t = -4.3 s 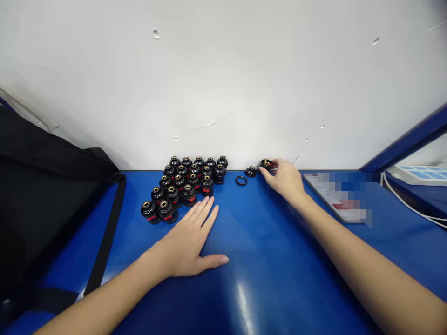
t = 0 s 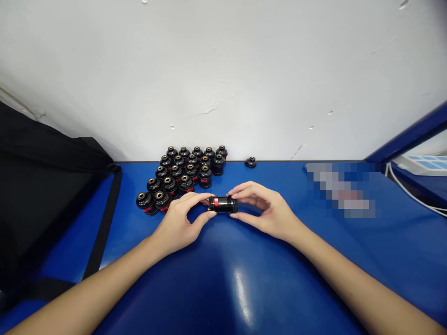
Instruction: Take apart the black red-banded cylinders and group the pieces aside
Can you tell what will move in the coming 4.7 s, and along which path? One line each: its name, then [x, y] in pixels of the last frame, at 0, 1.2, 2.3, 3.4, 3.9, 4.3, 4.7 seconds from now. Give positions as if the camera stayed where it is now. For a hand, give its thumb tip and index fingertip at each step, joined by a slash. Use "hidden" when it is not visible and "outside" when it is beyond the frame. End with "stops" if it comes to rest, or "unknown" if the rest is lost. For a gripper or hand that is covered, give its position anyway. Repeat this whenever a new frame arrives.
right hand: [235, 216]/[233, 201] [234, 215]/[231, 207] [234, 220]/[232, 201] [233, 219]/[228, 197] [231, 208]/[237, 212] [232, 209]/[229, 201] [231, 207]/[235, 207]

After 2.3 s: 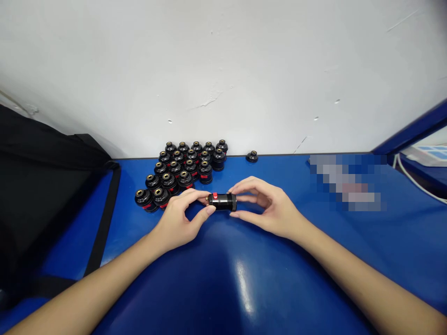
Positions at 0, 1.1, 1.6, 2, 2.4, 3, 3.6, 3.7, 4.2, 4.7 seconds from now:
left hand: [212, 206]/[215, 197] [212, 209]/[215, 192] [214, 210]/[217, 194] [213, 209]/[216, 193] [215, 212]/[218, 195] [217, 216]/[221, 198] [216, 215]/[221, 197] [217, 215]/[221, 198] [216, 214]/[220, 197] [213, 211]/[217, 196]
right hand: [235, 216]/[233, 197] [235, 215]/[229, 193] [232, 204]/[239, 208] [233, 205]/[230, 197] [232, 203]/[236, 202] [237, 189]/[227, 193] [233, 195]/[230, 193] [235, 190]/[230, 199] [233, 199]/[232, 192] [232, 213]/[229, 195]

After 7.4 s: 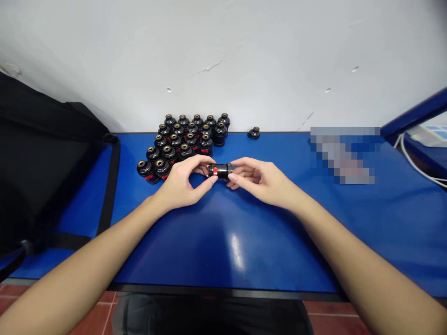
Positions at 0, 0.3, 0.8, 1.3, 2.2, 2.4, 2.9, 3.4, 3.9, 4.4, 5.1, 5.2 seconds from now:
black plastic ring: [230, 172] [229, 173] [229, 171] [229, 171] [229, 172] [228, 171] [229, 173] [229, 173] [229, 171] [221, 184] stops
left hand: [215, 180]/[217, 165] [215, 182]/[217, 167] [215, 181]/[217, 167] [216, 182]/[217, 168] [216, 181]/[217, 169] [216, 182]/[217, 168] [215, 181]/[216, 168] [216, 182]/[217, 168] [216, 180]/[218, 165] [221, 184]/[218, 160] [212, 168]/[218, 159] [211, 168]/[218, 160]
right hand: [228, 179]/[226, 171] [229, 188]/[228, 166] [228, 179]/[227, 164] [229, 175]/[227, 159] [226, 188]/[225, 163] [225, 180]/[227, 167] [229, 185]/[228, 166] [227, 186]/[227, 168] [226, 183]/[227, 169] [240, 168]/[241, 160] [260, 142]/[252, 126] [258, 143]/[249, 128]

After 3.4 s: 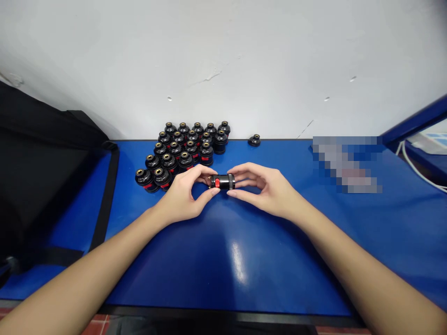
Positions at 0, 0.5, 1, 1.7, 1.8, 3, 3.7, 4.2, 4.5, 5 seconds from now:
black cylinder body with red band: [221, 181] [222, 180] [223, 187] [222, 186] [222, 186] [223, 186] [246, 168] [234, 176] [236, 169] [235, 176]
black plastic ring: [231, 181] [232, 180] [222, 193] [222, 192] [222, 192] [220, 191] [242, 172] [231, 180] [236, 178] [245, 175]
black domed cap with brass insert: [254, 140] [254, 140] [254, 140] [254, 140] [252, 141] hidden [228, 172] [216, 181] [212, 183] [214, 173]
left hand: [218, 191]/[219, 177] [218, 189]/[219, 174] [223, 194]/[219, 169] [214, 177]/[220, 167] [212, 176]/[219, 168] [213, 182]/[220, 168] [213, 183]/[221, 168] [215, 185]/[223, 170] [216, 190]/[219, 180] [215, 182]/[220, 165]
right hand: [229, 196]/[229, 176] [228, 193]/[229, 177] [242, 177]/[242, 168] [261, 150]/[253, 133] [259, 150]/[250, 135] [226, 195]/[216, 178] [240, 175]/[243, 161] [231, 185]/[231, 175] [234, 180]/[232, 168] [238, 186]/[234, 173]

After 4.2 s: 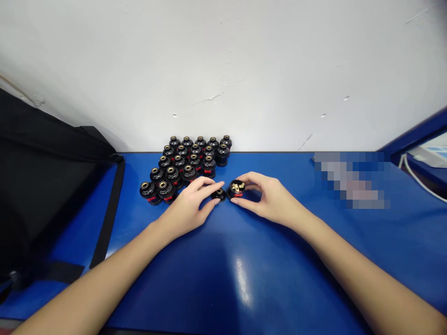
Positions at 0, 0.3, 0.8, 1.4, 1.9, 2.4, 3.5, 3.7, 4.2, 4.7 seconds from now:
black plastic ring: [233, 194] [238, 192] [247, 190] [242, 194] stops
left hand: [217, 199]/[226, 183] [219, 203]/[222, 193] [218, 196]/[223, 180] [221, 197]/[223, 187] [223, 203]/[225, 188] [222, 194]/[223, 188] [225, 202]/[226, 188] [226, 201]/[223, 182] [223, 198]/[224, 189] [226, 206]/[227, 191]

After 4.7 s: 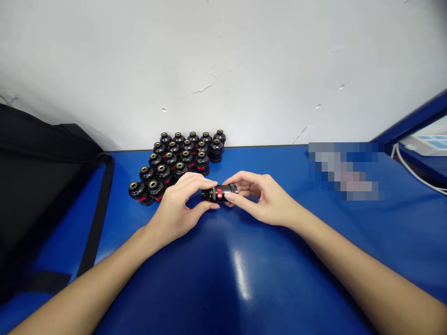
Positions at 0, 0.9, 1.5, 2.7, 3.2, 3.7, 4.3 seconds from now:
black cylinder body with red band: [226, 193] [224, 193] [225, 195] [242, 168] [238, 166] [233, 150] [234, 146]
black plastic ring: [234, 190] [232, 190] [234, 194] [239, 172] [236, 169] [231, 154] [233, 151]
black domed cap with brass insert: [208, 195] [207, 193] [209, 195] [245, 160] [242, 158] [235, 141] [236, 138]
left hand: [219, 204]/[220, 189] [217, 201]/[217, 189] [219, 204]/[222, 191] [217, 211]/[221, 188] [221, 215]/[221, 187] [219, 209]/[217, 185] [219, 211]/[218, 185]
right hand: [225, 197]/[222, 191] [222, 198]/[223, 191] [224, 195]/[220, 194] [240, 175]/[243, 152] [240, 184]/[239, 159] [233, 161]/[231, 142] [228, 208]/[220, 180]

